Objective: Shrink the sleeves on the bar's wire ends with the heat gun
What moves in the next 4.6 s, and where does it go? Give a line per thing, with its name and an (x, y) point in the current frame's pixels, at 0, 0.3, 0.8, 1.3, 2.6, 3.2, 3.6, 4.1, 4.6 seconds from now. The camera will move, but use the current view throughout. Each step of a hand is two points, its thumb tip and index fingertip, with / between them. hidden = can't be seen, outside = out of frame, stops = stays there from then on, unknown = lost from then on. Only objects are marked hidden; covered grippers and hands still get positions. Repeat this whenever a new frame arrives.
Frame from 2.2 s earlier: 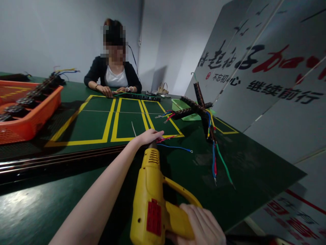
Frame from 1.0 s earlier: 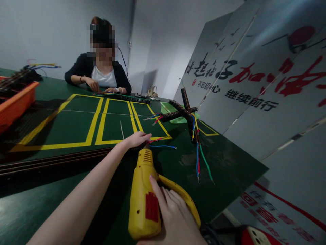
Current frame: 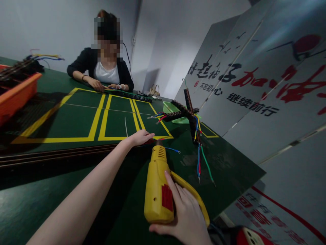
yellow heat gun: (163, 186) (151, 197) (162, 186) (168, 178) (167, 178) (151, 194) (138, 201) (134, 203) (139, 192)
long black bar with copper rails and wires: (56, 157) (55, 158) (52, 158) (54, 157) (56, 157) (55, 157) (50, 157) (49, 160) (41, 162)
left hand: (155, 134)/(147, 143) (155, 133)/(152, 142) (155, 133)/(148, 143) (155, 133)/(150, 142) (152, 132)/(150, 138) (151, 130)/(149, 136) (148, 122)/(150, 130) (148, 126)/(146, 129) (141, 135)/(138, 140)
right hand: (150, 230)/(168, 171) outside/(152, 179) (148, 229)/(166, 169) (156, 212)/(176, 165) (154, 211)/(173, 164) outside/(156, 177) outside/(142, 181) outside/(137, 182) outside/(141, 175)

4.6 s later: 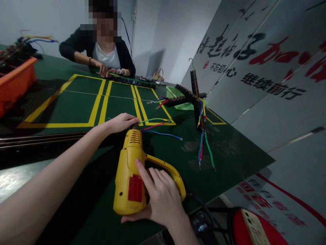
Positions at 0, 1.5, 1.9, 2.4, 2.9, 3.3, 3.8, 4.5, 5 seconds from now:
yellow heat gun: (135, 174) (139, 176) (146, 171) (163, 162) (146, 170) (142, 173) (159, 160) (171, 165) (171, 165)
long black bar with copper rails and wires: (43, 144) (43, 141) (43, 141) (36, 141) (34, 142) (31, 142) (28, 142) (20, 144) (20, 146)
left hand: (140, 120)/(138, 125) (134, 127)/(132, 126) (135, 126)/(132, 126) (136, 126)/(132, 126) (135, 126)/(132, 126) (135, 127)/(132, 126) (135, 126)/(133, 126) (135, 127)/(133, 127) (132, 127)/(133, 128)
right hand: (118, 224)/(137, 158) (120, 224)/(144, 162) (131, 212)/(151, 157) (151, 193)/(171, 152) (131, 209)/(153, 158) (129, 212)/(149, 159) (147, 190)/(166, 150) (126, 169)/(126, 145) (119, 151)/(112, 137)

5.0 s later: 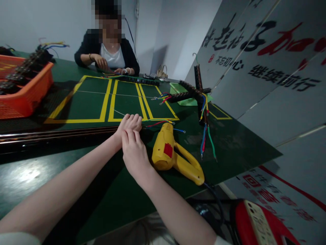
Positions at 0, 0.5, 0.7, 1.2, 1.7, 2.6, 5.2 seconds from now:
yellow heat gun: (172, 153) (172, 153) (172, 153) (172, 153) (172, 153) (160, 151) (170, 190)
long black bar with copper rails and wires: (51, 137) (50, 138) (49, 138) (42, 137) (38, 137) (47, 137) (161, 158)
left hand: (139, 123)/(139, 123) (141, 123)/(139, 123) (140, 123)/(139, 123) (141, 122)/(138, 123) (141, 123)/(139, 122) (140, 123)/(139, 122) (40, 164)/(50, 139)
right hand: (128, 142)/(122, 131) (151, 158)/(144, 149) (133, 154)/(129, 143) (109, 164)/(105, 155) (158, 159)/(158, 145) (145, 173)/(162, 144) unknown

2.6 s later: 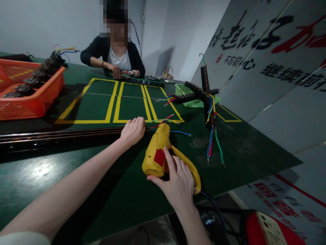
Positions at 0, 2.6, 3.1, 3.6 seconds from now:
yellow heat gun: (164, 154) (173, 198) stops
long black bar with copper rails and wires: (56, 137) (164, 163) (174, 244) outside
left hand: (145, 124)/(143, 124) (45, 164)/(55, 140) (126, 188)/(149, 177) unknown

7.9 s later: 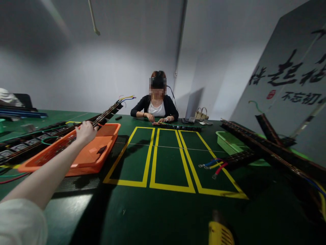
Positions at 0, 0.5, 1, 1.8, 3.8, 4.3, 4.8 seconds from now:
yellow heat gun: (221, 235) (221, 235) (221, 235) outside hidden hidden outside
shorter black bar with modules and wires: (84, 131) (78, 156) (140, 185) (122, 215) (222, 211) (196, 222) (203, 212)
left hand: (99, 126)/(91, 124) (84, 162)/(85, 146) (111, 207)/(118, 183) (115, 228)/(122, 205) (216, 234)/(212, 214) outside (127, 220)/(134, 201)

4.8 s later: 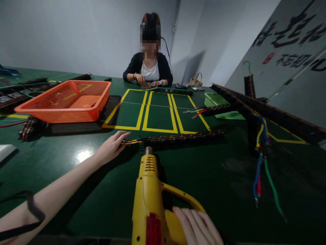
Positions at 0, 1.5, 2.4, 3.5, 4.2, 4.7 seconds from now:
yellow heat gun: (154, 204) (91, 206) (138, 203) (114, 202) (152, 205) (124, 204)
left hand: (126, 144)/(131, 135) (109, 134)/(102, 144) (117, 142)/(114, 145) (117, 141)/(119, 144) (117, 139)/(116, 146) (118, 139)/(118, 144)
right hand: (176, 236)/(175, 208) (100, 220)/(94, 185) (158, 215)/(144, 188) (122, 220)/(118, 186) (165, 221)/(162, 187) (137, 220)/(132, 188)

